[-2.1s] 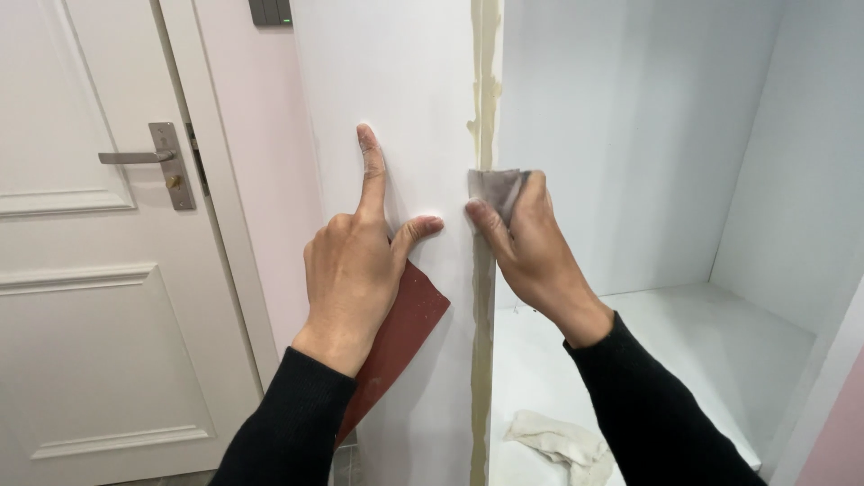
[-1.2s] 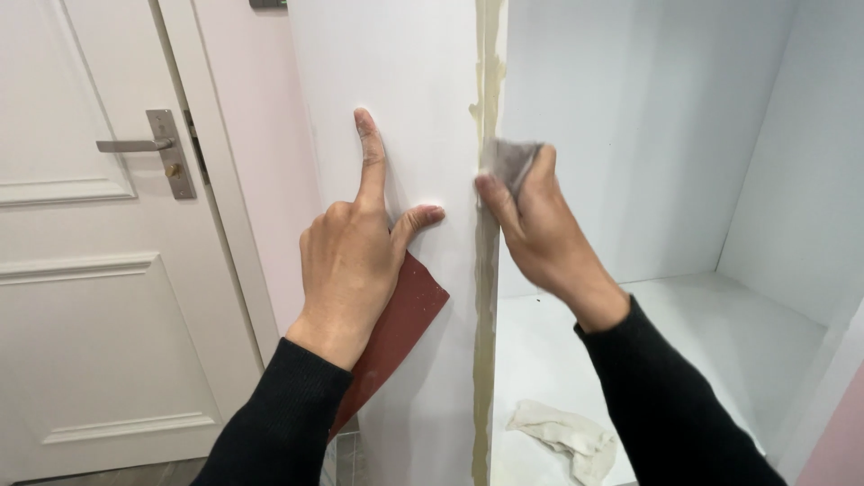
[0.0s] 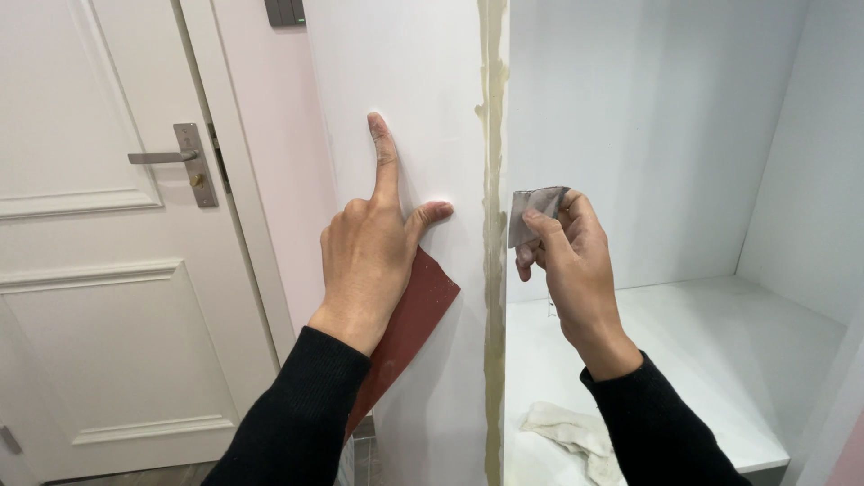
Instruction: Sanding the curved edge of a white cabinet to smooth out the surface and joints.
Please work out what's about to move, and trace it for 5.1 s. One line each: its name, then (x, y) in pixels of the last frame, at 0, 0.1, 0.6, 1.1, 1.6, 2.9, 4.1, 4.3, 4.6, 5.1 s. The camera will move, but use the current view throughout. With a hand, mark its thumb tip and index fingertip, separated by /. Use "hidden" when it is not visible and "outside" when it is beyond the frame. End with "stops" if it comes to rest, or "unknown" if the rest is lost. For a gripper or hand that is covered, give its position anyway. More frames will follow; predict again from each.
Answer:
small folded sandpaper piece: (536, 215) (534, 214) (501, 215) (505, 201) (496, 255) (553, 452) (528, 477) (531, 474) (525, 467) (534, 455)
long red sandpaper strip: (409, 324) (409, 325) (408, 324) (408, 324) (406, 325) outside outside outside outside outside
left hand: (451, 206)/(378, 119) (450, 205)/(376, 118) (450, 208)/(376, 118) (449, 207)/(374, 120) (446, 207)/(373, 119) (566, 470)/(536, 446) outside/(519, 460) (533, 484)/(518, 464) (526, 478)/(512, 457) (525, 456)/(537, 472)
right hand: (534, 211)/(537, 217) (522, 199)/(535, 216) (481, 219)/(529, 231) (489, 198)/(512, 205) (484, 246)/(522, 272) (543, 451)/(523, 430) (541, 479)/(536, 455) (541, 480)/(548, 459) (536, 470)/(537, 420) (534, 460)/(524, 441)

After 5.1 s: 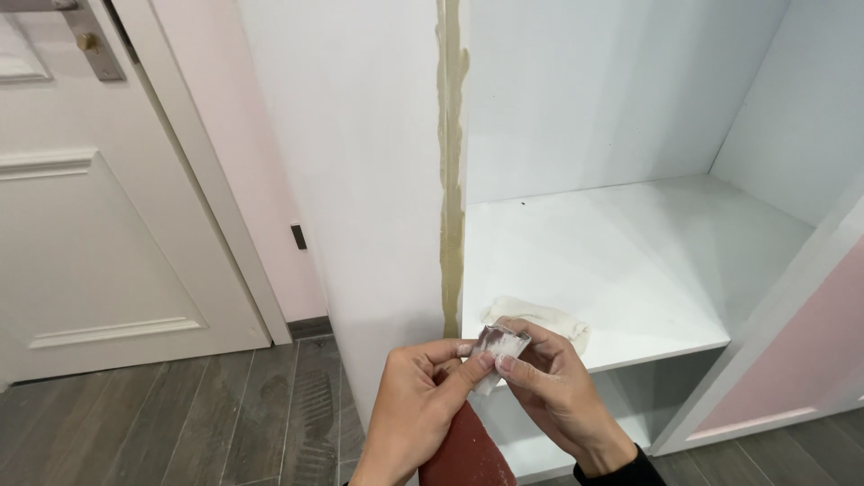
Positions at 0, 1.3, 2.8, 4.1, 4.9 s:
small folded sandpaper piece: (498, 354) (457, 69) (451, 102) (439, 185) (437, 183)
long red sandpaper strip: (466, 454) (372, 296) (350, 298) stops
left hand: (489, 355)/(501, 370) (441, 191)/(344, 51) (425, 216)/(339, 61) (420, 216)/(335, 67) (421, 216)/(336, 69)
right hand: (498, 358)/(488, 340) (449, 100)/(447, 93) (449, 127)/(441, 127) (447, 212)/(433, 206) (450, 218)/(427, 206)

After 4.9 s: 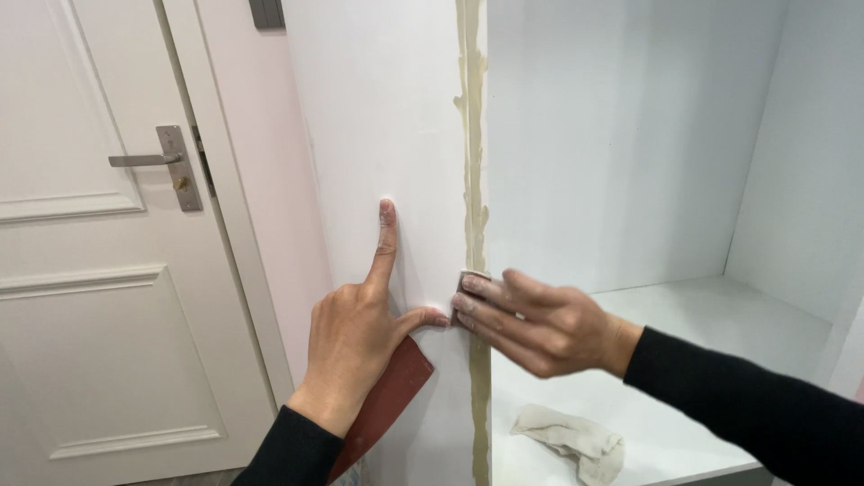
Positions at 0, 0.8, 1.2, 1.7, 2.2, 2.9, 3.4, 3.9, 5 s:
small folded sandpaper piece: (468, 296) (476, 293) (473, 329) (469, 291) (456, 247) (464, 212) (568, 445) hidden (613, 389)
long red sandpaper strip: (387, 398) (390, 396) (386, 395) (384, 398) (383, 396) (381, 395) outside outside (635, 401)
left hand: (452, 321)/(389, 210) (452, 321)/(389, 208) (446, 314)/(392, 209) (446, 317)/(390, 211) (445, 315)/(389, 211) (444, 314)/(389, 211) (484, 391)/(417, 308) (531, 427)/(503, 407) outside
right hand: (480, 324)/(460, 314) (484, 311)/(470, 309) (483, 348)/(470, 345) (478, 315)/(461, 308) (459, 266)/(448, 264) (470, 234)/(460, 233) (568, 447)/(562, 449) unknown

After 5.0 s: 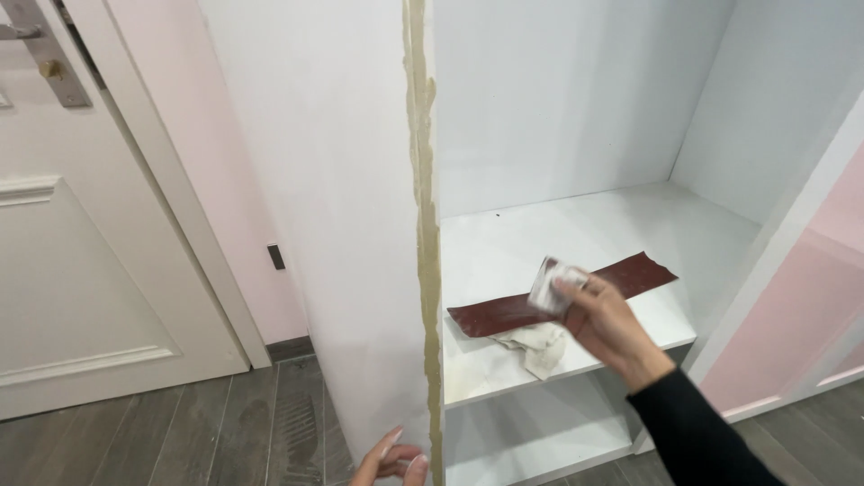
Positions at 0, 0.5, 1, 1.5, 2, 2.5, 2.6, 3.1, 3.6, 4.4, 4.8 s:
small folded sandpaper piece: (555, 286) (477, 421) (447, 403) (371, 203) (412, 131) (427, 94) (426, 90) (420, 71) (429, 87) (424, 98) (428, 70)
left hand: (421, 455)/(403, 427) (467, 390)/(474, 383) (440, 382)/(438, 368) (368, 173)/(370, 170) (406, 124)/(414, 114) (423, 120)/(424, 101) (416, 106)/(415, 96) (410, 86)/(427, 61) (429, 111)/(444, 87) (420, 104)/(445, 77) (412, 80)/(440, 44)
right hand: (557, 283)/(545, 276) (472, 419)/(464, 421) (463, 397)/(459, 403) (392, 304)/(437, 240) (379, 278)/(437, 209) (381, 278)/(432, 212) stops

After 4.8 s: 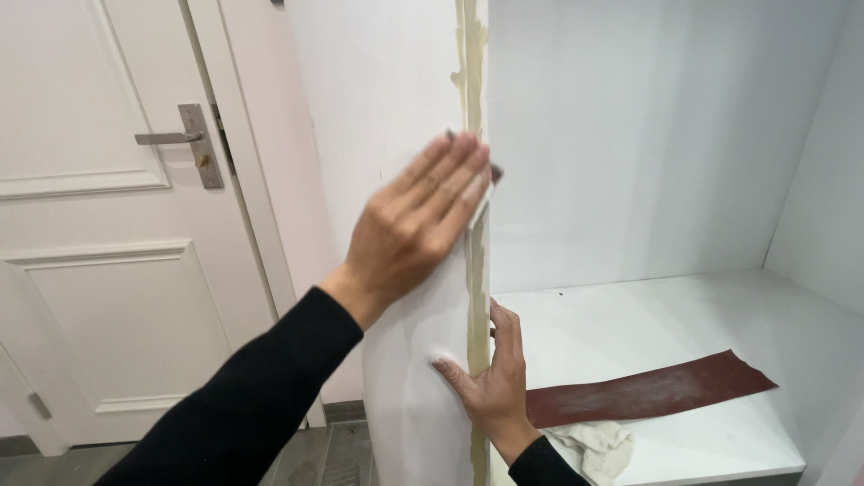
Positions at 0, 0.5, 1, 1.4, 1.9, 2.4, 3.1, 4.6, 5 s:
small folded sandpaper piece: (483, 181) (484, 220) (505, 142) (498, 105) (491, 249) (491, 272) (472, 240) (504, 386) (474, 419)
left hand: (470, 187)/(492, 162) (480, 212)/(493, 197) (486, 130)/(505, 115) (482, 99)/(496, 76) (472, 247)/(495, 231) (490, 266)/(498, 256) (470, 233)/(480, 228) (479, 406)/(445, 341) (443, 410)/(450, 422)
right hand: (434, 358)/(485, 300) (437, 355)/(484, 301) (436, 357)/(482, 304) (434, 359)/(481, 305) (483, 422)/(519, 358) (525, 483)/(530, 453) outside (523, 379)/(508, 376) (480, 441)/(470, 425)

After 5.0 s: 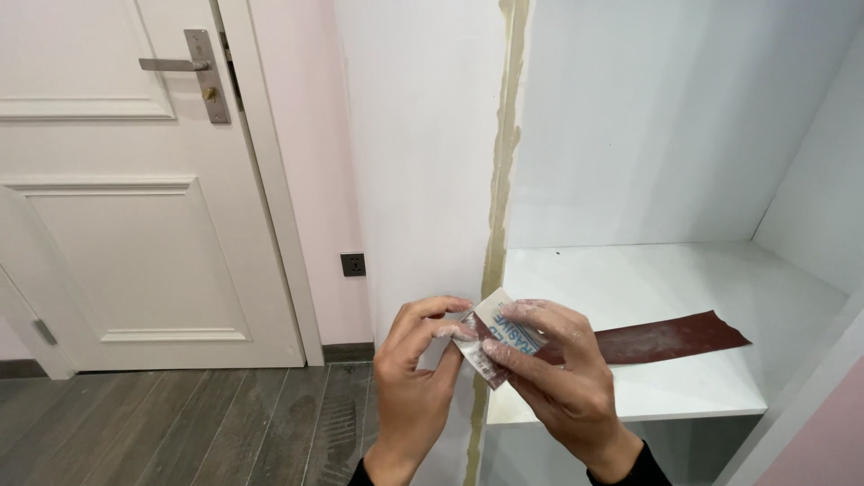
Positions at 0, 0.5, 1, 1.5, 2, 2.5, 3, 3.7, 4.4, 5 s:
small folded sandpaper piece: (495, 337) (484, 329) (528, 299) (554, 243) (527, 265) (555, 193) (510, 157) (519, 162) (509, 189) (508, 198)
left hand: (465, 331)/(474, 339) (483, 339)/(475, 334) (508, 298)/(505, 310) (538, 280)/(534, 251) (518, 266)/(521, 248) (506, 262)/(487, 245) (519, 325)/(508, 316) (514, 324)/(503, 319) stops
right hand: (499, 357)/(492, 342) (495, 336)/(500, 328) (522, 303)/(519, 289) (561, 246)/(549, 242) (532, 271)/(504, 269) (549, 193)/(552, 183) (516, 164)/(500, 169) (508, 168)/(541, 133) (504, 185)/(519, 191) (502, 192)/(513, 200)

